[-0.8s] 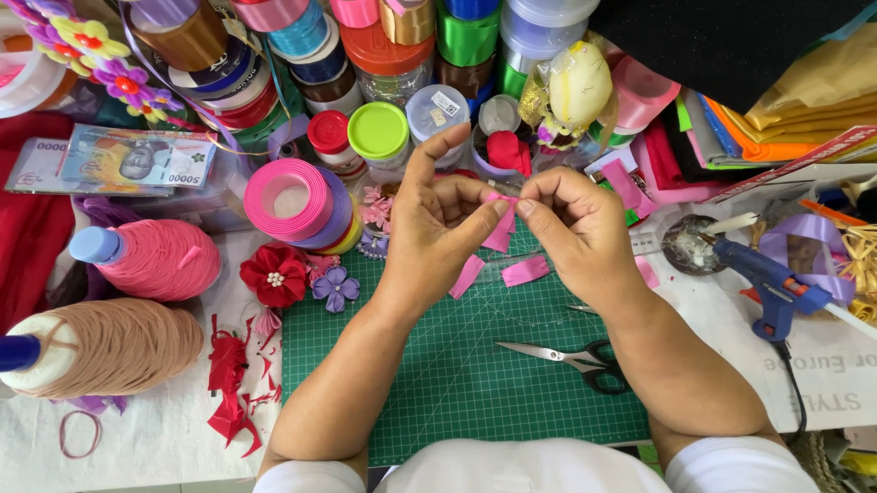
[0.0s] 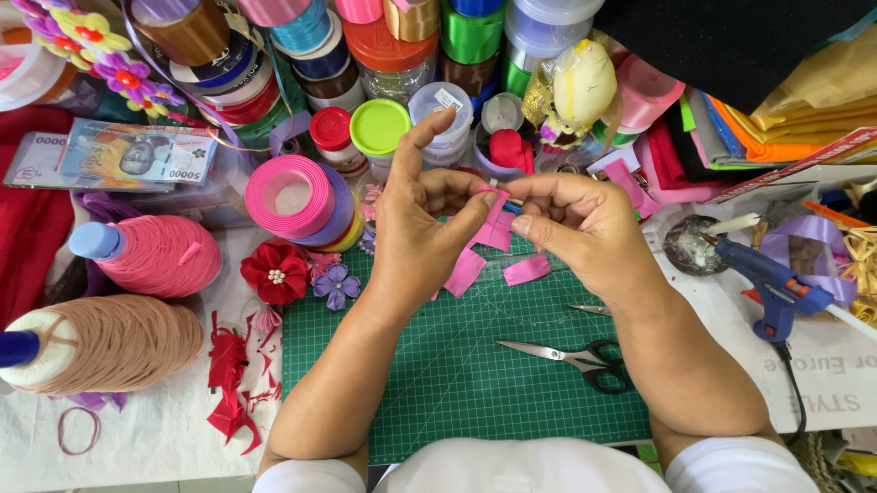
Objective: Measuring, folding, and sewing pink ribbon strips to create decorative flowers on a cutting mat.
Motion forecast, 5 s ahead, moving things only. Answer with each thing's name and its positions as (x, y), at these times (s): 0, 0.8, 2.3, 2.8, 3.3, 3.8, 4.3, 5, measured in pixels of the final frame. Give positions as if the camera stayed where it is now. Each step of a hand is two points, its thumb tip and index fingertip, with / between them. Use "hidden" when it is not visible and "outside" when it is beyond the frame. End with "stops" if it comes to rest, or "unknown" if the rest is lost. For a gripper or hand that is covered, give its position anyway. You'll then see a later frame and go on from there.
left hand: (493, 195)/(452, 118) (494, 203)/(467, 120) (495, 206)/(470, 123) (494, 203)/(466, 120) (502, 207)/(496, 135) (500, 204)/(472, 123) (496, 201)/(462, 118) (500, 207)/(473, 124)
right hand: (512, 223)/(503, 192) (510, 224)/(502, 208) (510, 225)/(506, 214) (512, 220)/(508, 213) (517, 219)/(508, 202) (514, 217)/(508, 206) (512, 218)/(506, 207) (517, 210)/(512, 201)

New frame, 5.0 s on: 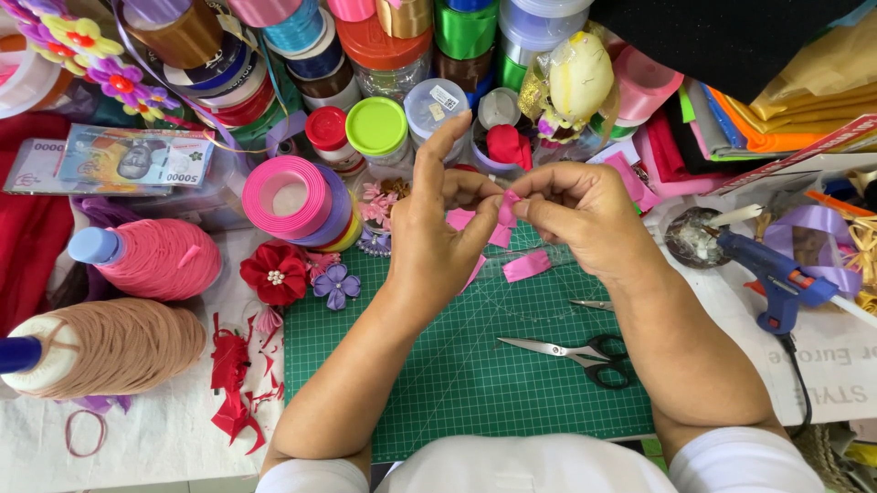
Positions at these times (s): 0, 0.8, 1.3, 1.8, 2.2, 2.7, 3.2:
left hand: (495, 203)/(464, 120) (497, 197)/(459, 119) (496, 197)/(459, 122) (495, 197)/(458, 122) (490, 196)/(459, 120) (501, 201)/(470, 126) (516, 218)/(492, 134)

